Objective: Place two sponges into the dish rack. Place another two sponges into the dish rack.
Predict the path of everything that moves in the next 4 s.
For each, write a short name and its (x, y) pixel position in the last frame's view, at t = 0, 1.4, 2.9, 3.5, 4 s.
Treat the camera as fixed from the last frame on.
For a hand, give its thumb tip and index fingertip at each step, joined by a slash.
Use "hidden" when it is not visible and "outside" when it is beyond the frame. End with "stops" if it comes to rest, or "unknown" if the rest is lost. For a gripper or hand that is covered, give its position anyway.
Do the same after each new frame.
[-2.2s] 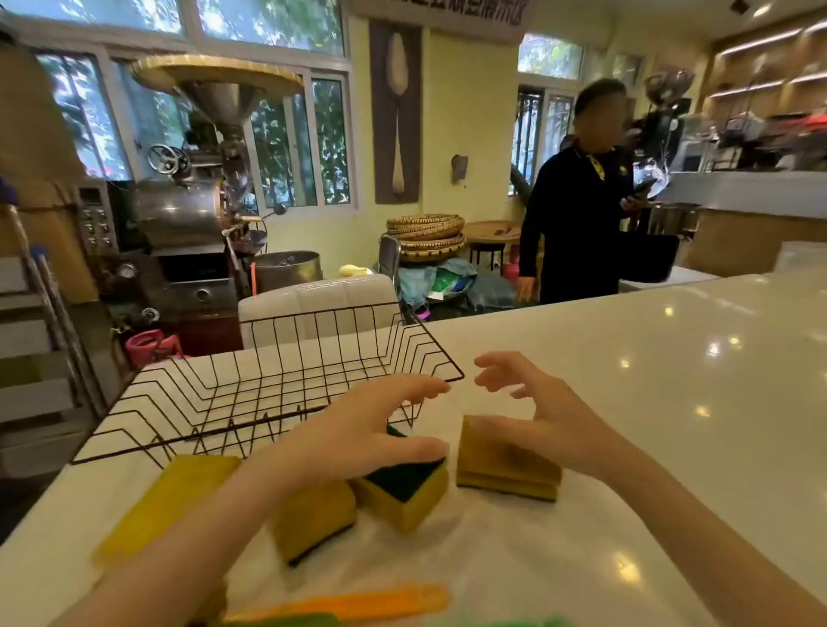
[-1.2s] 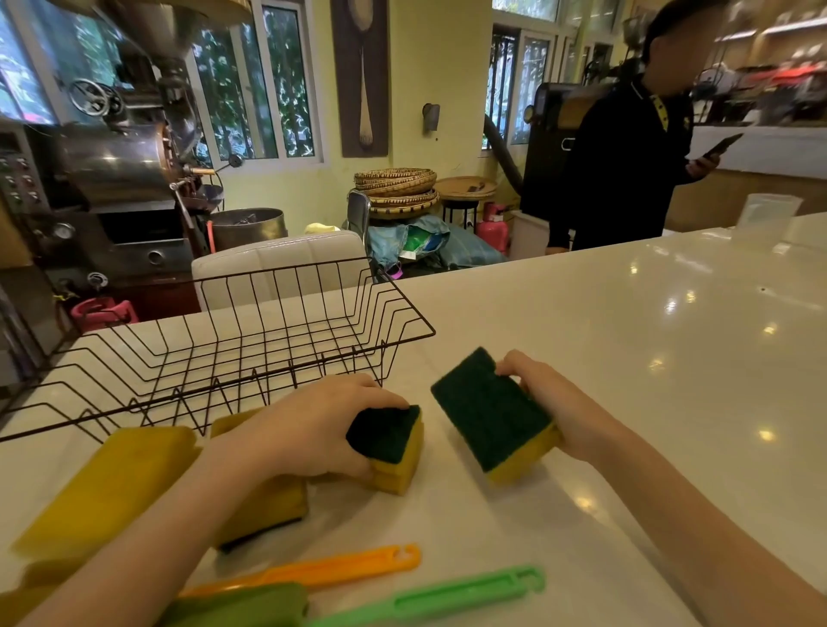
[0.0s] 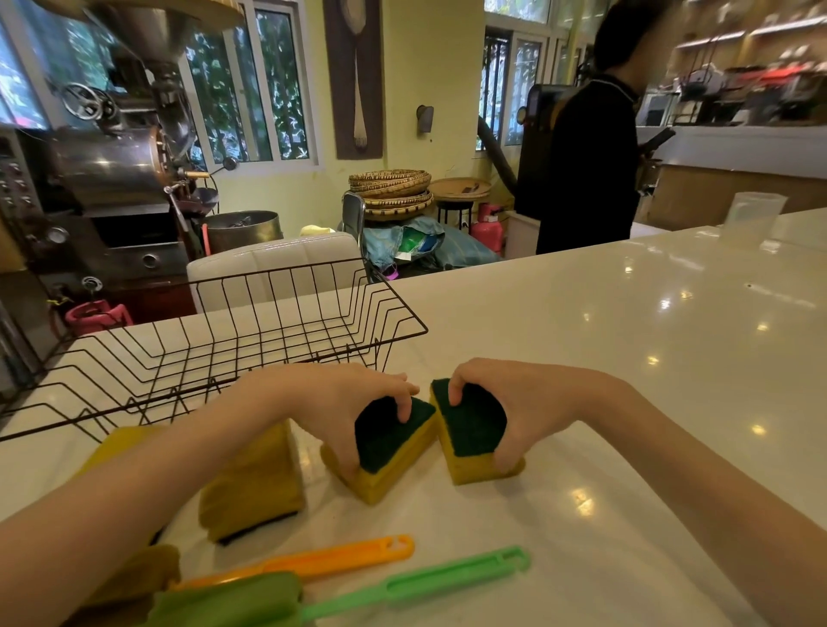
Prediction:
yellow sponge with green scouring pad: (474, 430) (322, 292) (325, 321) stops
yellow sponge with green scouring pad: (382, 445) (278, 329) stops
yellow sponge with green scouring pad: (252, 478) (252, 478) (252, 478) (264, 466) (266, 431)
yellow sponge with green scouring pad: (119, 465) (119, 465) (119, 465) (130, 491) (130, 489)
left hand: (372, 481)/(415, 427) (296, 338)/(292, 307) (206, 372)/(214, 276) (160, 530)/(181, 430) (151, 547)/(182, 439)
right hand: (483, 466)/(445, 404) (335, 311)/(308, 274) (208, 373)/(198, 270) (232, 540)/(162, 483) (225, 426)/(234, 391)

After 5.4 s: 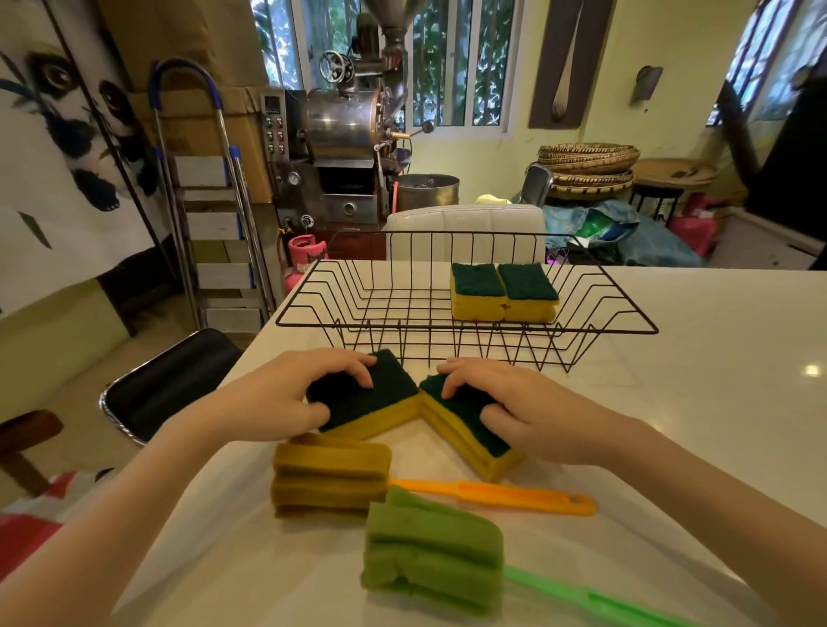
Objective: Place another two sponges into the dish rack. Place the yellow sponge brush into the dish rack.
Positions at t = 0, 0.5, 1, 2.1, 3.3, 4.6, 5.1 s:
yellow sponge with green scouring pad: (474, 424) (474, 430) (505, 352) (422, 274) (428, 293) (429, 285) (429, 285)
yellow sponge with green scouring pad: (364, 398) (368, 376) (373, 349) (373, 293) (375, 290) (382, 283) (382, 283)
yellow sponge brush with orange handle: (403, 485) (403, 485) (403, 485) (403, 485) (403, 485) (433, 481) (447, 337)
right hand: (472, 408)/(432, 394) (492, 483)/(436, 396) (533, 376)/(468, 304) (416, 285)/(407, 240) (417, 307)/(408, 271) (512, 544)/(478, 502) (525, 368)/(494, 341)

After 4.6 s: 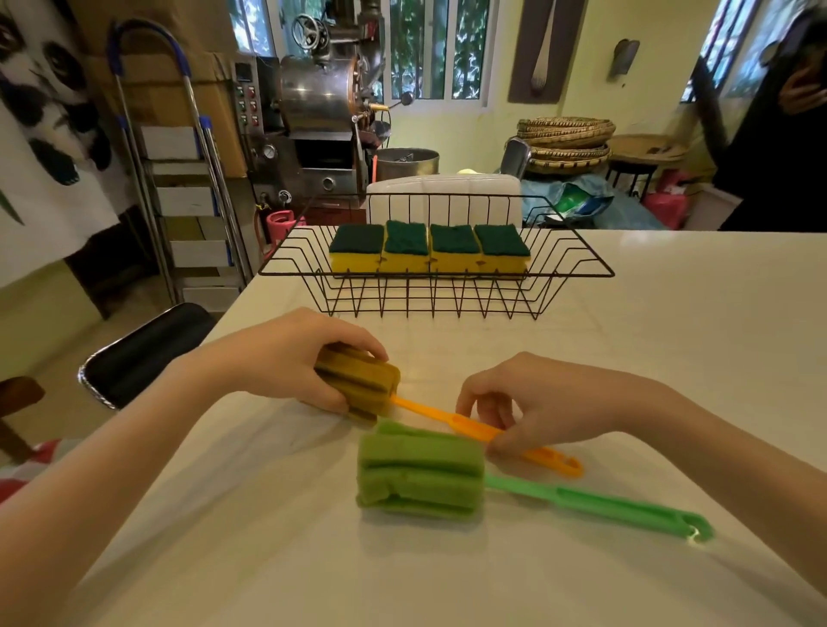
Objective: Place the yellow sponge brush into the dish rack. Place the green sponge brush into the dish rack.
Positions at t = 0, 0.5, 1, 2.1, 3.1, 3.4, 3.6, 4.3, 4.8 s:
yellow sponge brush with orange handle: (411, 405) (421, 279) (411, 233) (397, 273) (404, 270) stops
green sponge brush with green handle: (501, 483) (501, 483) (501, 483) (501, 483) (501, 483) (500, 462) (500, 403) (505, 138) (472, 207)
left hand: (360, 406)/(401, 360) (380, 286)/(405, 225) (374, 234)/(373, 197) (367, 270)/(367, 256) (454, 512)/(518, 417) (462, 486)/(495, 427) (467, 423)/(495, 366) (462, 235)/(478, 235) (410, 240)/(420, 232)
right hand: (482, 456)/(452, 425) (494, 302)/(467, 280) (469, 247)/(465, 234) (446, 270)/(429, 265) (535, 516)/(503, 460) (531, 481)/(507, 464) (527, 416)/(503, 406) (475, 171)/(474, 154) (492, 181)/(476, 142)

